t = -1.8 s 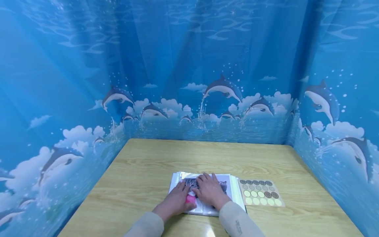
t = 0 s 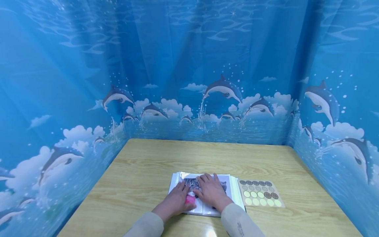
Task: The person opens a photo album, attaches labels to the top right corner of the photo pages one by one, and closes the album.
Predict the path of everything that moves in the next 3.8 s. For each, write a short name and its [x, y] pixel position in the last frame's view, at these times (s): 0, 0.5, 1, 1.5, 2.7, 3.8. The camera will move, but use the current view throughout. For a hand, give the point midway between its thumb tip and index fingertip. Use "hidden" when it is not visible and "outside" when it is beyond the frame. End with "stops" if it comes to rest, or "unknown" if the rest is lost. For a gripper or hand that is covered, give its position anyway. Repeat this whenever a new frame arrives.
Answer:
right hand: [194, 184] [191, 185] [193, 185] [196, 184] [216, 182] [244, 180]

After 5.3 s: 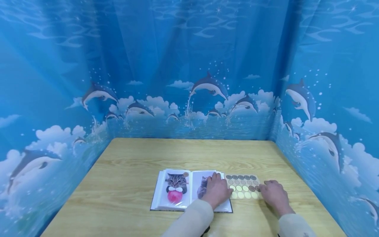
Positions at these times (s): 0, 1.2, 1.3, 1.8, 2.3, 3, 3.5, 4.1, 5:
sheet of round stickers: [243, 187] [242, 175] [241, 173] [238, 173] [235, 170] [230, 158] [227, 160] [223, 163] [218, 166]
round brown sticker: [252, 188] [249, 176] [248, 174] [244, 177] [239, 173] [231, 163] [227, 166] [226, 168] hidden
left hand: [228, 187] [227, 173] [225, 171] [221, 168] [214, 162] [225, 170] [222, 168] [222, 169] [222, 171]
right hand: [263, 183] [258, 176] [257, 175] [258, 173] [252, 171] [244, 165] [237, 174] [235, 168] [224, 172]

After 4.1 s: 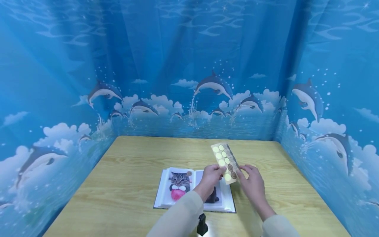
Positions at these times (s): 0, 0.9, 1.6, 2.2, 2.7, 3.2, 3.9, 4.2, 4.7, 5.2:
sheet of round stickers: [227, 163] [223, 165] [223, 167] [223, 166] [225, 166] [229, 167] [236, 173] [243, 184] [242, 186] [246, 189]
round brown sticker: [230, 168] hidden hidden hidden [230, 170] [235, 171] [247, 171] [249, 170] [245, 170] [237, 171]
left hand: [226, 168] [226, 171] [226, 172] [226, 172] [226, 172] [226, 173] [231, 180] [236, 184] [234, 187] [224, 180]
right hand: [239, 168] [228, 172] [230, 173] [228, 173] [231, 172] [235, 172] [247, 171] [249, 170] [245, 171] [239, 172]

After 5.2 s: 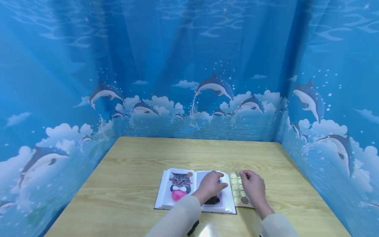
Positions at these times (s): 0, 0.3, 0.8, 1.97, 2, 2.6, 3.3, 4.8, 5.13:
round brown sticker: [238, 172] [234, 173] [229, 173] [222, 173] [222, 173] [219, 173] [216, 174] hidden hidden
left hand: [225, 181] [218, 184] [209, 187] [208, 192] stops
right hand: [240, 174] [236, 174] [231, 173] [223, 173] [222, 173] [219, 172] [216, 173] [213, 179] [211, 180]

